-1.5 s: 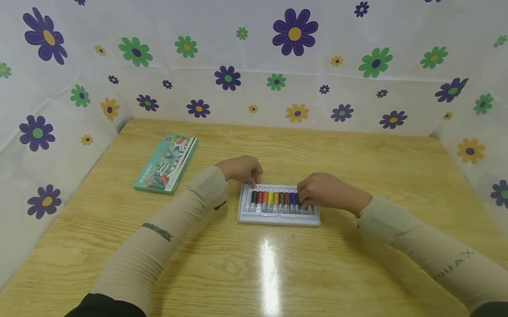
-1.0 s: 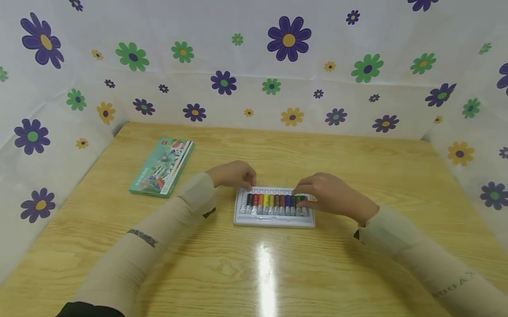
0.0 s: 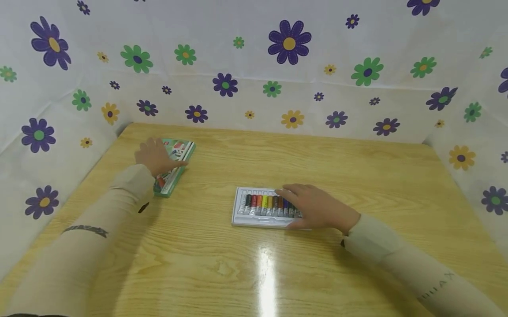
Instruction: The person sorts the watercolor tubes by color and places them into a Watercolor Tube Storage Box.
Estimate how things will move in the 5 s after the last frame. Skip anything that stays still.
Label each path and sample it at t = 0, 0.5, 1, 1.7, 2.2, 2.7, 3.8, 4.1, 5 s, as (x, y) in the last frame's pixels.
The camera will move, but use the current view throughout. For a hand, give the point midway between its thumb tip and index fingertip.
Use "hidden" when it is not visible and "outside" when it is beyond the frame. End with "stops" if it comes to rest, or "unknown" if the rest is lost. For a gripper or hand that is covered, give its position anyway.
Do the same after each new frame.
teal watercolor box sleeve: (165, 167) (167, 167) (181, 167) (194, 179) (198, 181) (218, 188) (225, 186) stops
white tray of watercolor tubes: (272, 208) (272, 208) (272, 208) (273, 209) (295, 203) (313, 194) stops
left hand: (171, 154) (169, 167) (182, 165) (198, 175) (201, 178) (220, 186) (226, 185) stops
right hand: (272, 207) (272, 206) (273, 207) (273, 206) (293, 201) (314, 195) stops

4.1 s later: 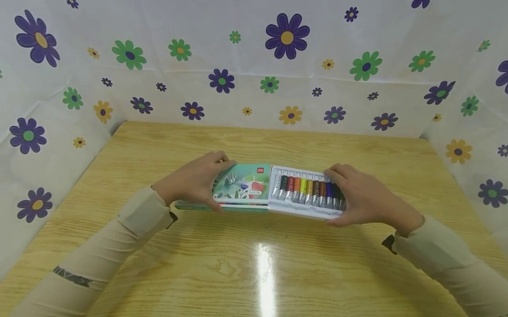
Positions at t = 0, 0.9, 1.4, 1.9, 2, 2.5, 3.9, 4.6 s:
teal watercolor box sleeve: (225, 188) (224, 188) (227, 191) (236, 193) (239, 193) (235, 190) (244, 188) (247, 187)
white tray of watercolor tubes: (314, 194) (313, 194) (311, 200) (309, 197) (308, 196) (304, 187) (289, 186) (297, 185)
left hand: (225, 186) (225, 186) (227, 190) (236, 192) (238, 192) (235, 189) (244, 187) (247, 186)
right hand: (313, 195) (313, 196) (310, 200) (307, 197) (305, 197) (320, 172) (302, 179) (303, 183)

